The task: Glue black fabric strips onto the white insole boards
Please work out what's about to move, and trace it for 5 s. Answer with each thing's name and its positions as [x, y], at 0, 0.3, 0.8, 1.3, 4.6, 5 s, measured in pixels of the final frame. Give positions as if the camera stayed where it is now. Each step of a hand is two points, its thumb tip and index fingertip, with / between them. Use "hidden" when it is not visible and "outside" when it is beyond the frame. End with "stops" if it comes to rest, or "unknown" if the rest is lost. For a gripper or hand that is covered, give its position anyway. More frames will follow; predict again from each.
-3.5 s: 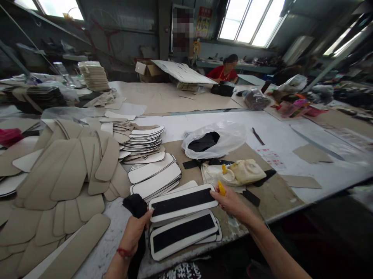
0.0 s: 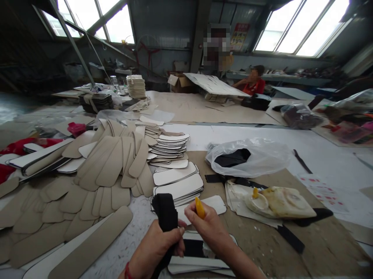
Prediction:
yellow-handled glue brush: [200, 211] [206, 214] [220, 218] [230, 207] [227, 205] [223, 204]
bundle of black fabric strips: [166, 215] [173, 216] [176, 220] [185, 220] hidden [166, 201]
white insole board: [209, 207] [209, 207] [209, 207] [209, 207] [199, 214] [198, 213]
black fabric strip: hidden hidden [192, 218] [210, 209] [200, 214] [199, 213]
left hand: [187, 226]/[188, 232] [196, 233]/[194, 233] [197, 227]/[197, 238] [207, 233]/[207, 243] unknown
right hand: [184, 213]/[186, 218] [190, 215]/[195, 224] [203, 205]/[205, 214] [216, 187]/[214, 192] [224, 208]/[225, 207] [221, 204]/[224, 208]

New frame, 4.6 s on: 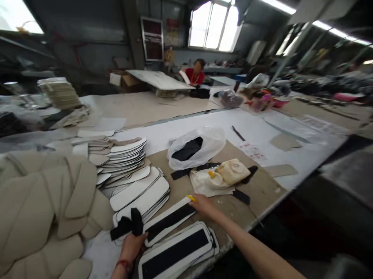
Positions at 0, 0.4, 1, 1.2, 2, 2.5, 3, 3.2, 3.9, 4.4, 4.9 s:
yellow-handled glue brush: [192, 198] [190, 198] [189, 200] [189, 200] [189, 199] [190, 197] [188, 199] [188, 199] [194, 195] [203, 206] [200, 204]
bundle of black fabric strips: hidden [131, 226] [133, 227] [132, 228] [133, 227] [133, 226] [134, 227] [135, 227] [126, 228] [109, 259] [109, 261]
white insole board: [170, 220] [169, 220] [169, 219] [169, 219] [169, 220] [170, 219] [169, 220] [169, 220] [169, 218] [166, 233] [164, 233]
black fabric strip: [170, 220] [169, 219] [169, 219] [169, 219] [169, 220] [170, 219] [169, 220] [169, 220] [168, 218] [165, 232] [164, 233]
right hand: [189, 203]/[191, 201] [187, 200]/[191, 201] [187, 201]/[190, 202] [187, 201]/[190, 203] [188, 202]/[189, 202] [188, 200]/[190, 204] [187, 201]/[189, 202] [187, 201]/[191, 202] [187, 199]/[192, 203] [192, 205]/[197, 209] [191, 208]/[198, 213]

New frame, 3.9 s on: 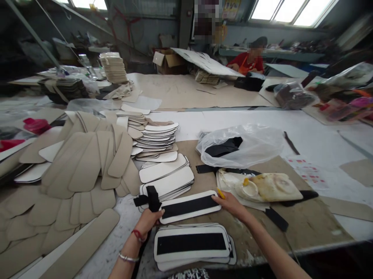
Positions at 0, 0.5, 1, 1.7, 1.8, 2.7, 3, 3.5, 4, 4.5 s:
yellow-handled glue brush: [222, 195] [239, 214] [232, 208] [226, 211] [226, 211] [225, 211] [226, 211] [233, 205] [234, 209] [223, 194]
bundle of black fabric strips: [151, 199] [139, 221] [138, 222] [131, 217] [132, 216] [131, 215] [131, 214] [133, 213] [137, 216] [144, 205]
white insole board: [190, 206] [191, 222] [187, 220] [184, 220] [184, 219] [181, 222] [181, 221] [184, 218] [186, 216] [187, 207]
black fabric strip: [190, 206] [191, 221] [187, 219] [184, 219] [184, 218] [181, 221] [181, 220] [184, 217] [187, 215] [187, 206]
left hand: [165, 209]/[161, 216] [153, 224]/[156, 222] [154, 222]/[154, 229] [153, 220]/[152, 214] [152, 219]/[152, 214] [151, 215]/[150, 207] [149, 215]/[147, 203] [149, 217]/[151, 203] [153, 220]/[157, 208] [161, 212]/[159, 213]
right hand: [212, 196]/[217, 202] [226, 207]/[228, 212] [220, 208]/[225, 215] [215, 212]/[220, 218] [214, 211]/[220, 218] [214, 211]/[219, 218] [214, 212]/[220, 218] [219, 206]/[227, 214] [221, 199]/[225, 207] [213, 197]/[220, 204]

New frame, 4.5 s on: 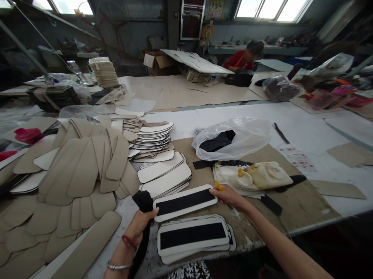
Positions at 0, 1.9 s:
yellow-handled glue brush: [219, 187] [231, 228]
bundle of black fabric strips: [143, 204] [144, 231]
white insole board with black strip: [193, 234] [193, 244]
black fabric strip: [185, 201] [177, 201]
left hand: [161, 208]/[160, 211] [160, 242]/[158, 243]
right hand: [210, 190]/[217, 196] [228, 230]/[227, 230]

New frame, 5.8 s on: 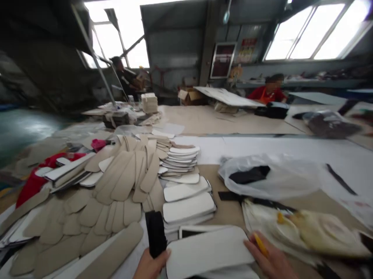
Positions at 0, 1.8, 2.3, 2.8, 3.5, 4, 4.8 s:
yellow-handled glue brush: hidden [351, 243] [313, 240] [361, 270] outside outside outside

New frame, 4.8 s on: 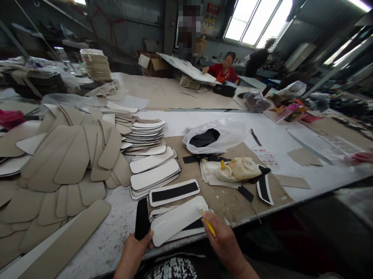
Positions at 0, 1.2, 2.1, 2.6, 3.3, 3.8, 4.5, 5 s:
yellow-handled glue brush: [207, 222] [169, 225] [215, 219] [163, 220] [192, 221] [212, 206] [207, 209] [206, 206]
bundle of black fabric strips: [142, 219] [115, 228] [120, 238] [130, 229] [130, 222] [138, 216] [130, 222] [132, 222]
white insole board: [180, 220] [153, 235] [176, 222] [183, 218] [177, 221] [182, 219] [177, 222] [176, 222]
black fabric strip: hidden [139, 220] [195, 229] [162, 228] [174, 230] [182, 220] [177, 222] [176, 222]
left hand: [153, 229]/[149, 245] [139, 237]/[145, 239] [144, 240]/[142, 242] [147, 234]/[147, 234] [147, 228]/[146, 236] [147, 228]/[146, 234] [149, 228]/[146, 242] [150, 228]/[146, 243]
right hand: [206, 225]/[201, 216] [157, 205]/[155, 208] [210, 223]/[214, 227] [160, 223]/[163, 221] [190, 224]/[192, 223] [203, 207]/[203, 209] [203, 209]/[204, 211] [202, 211]/[205, 210]

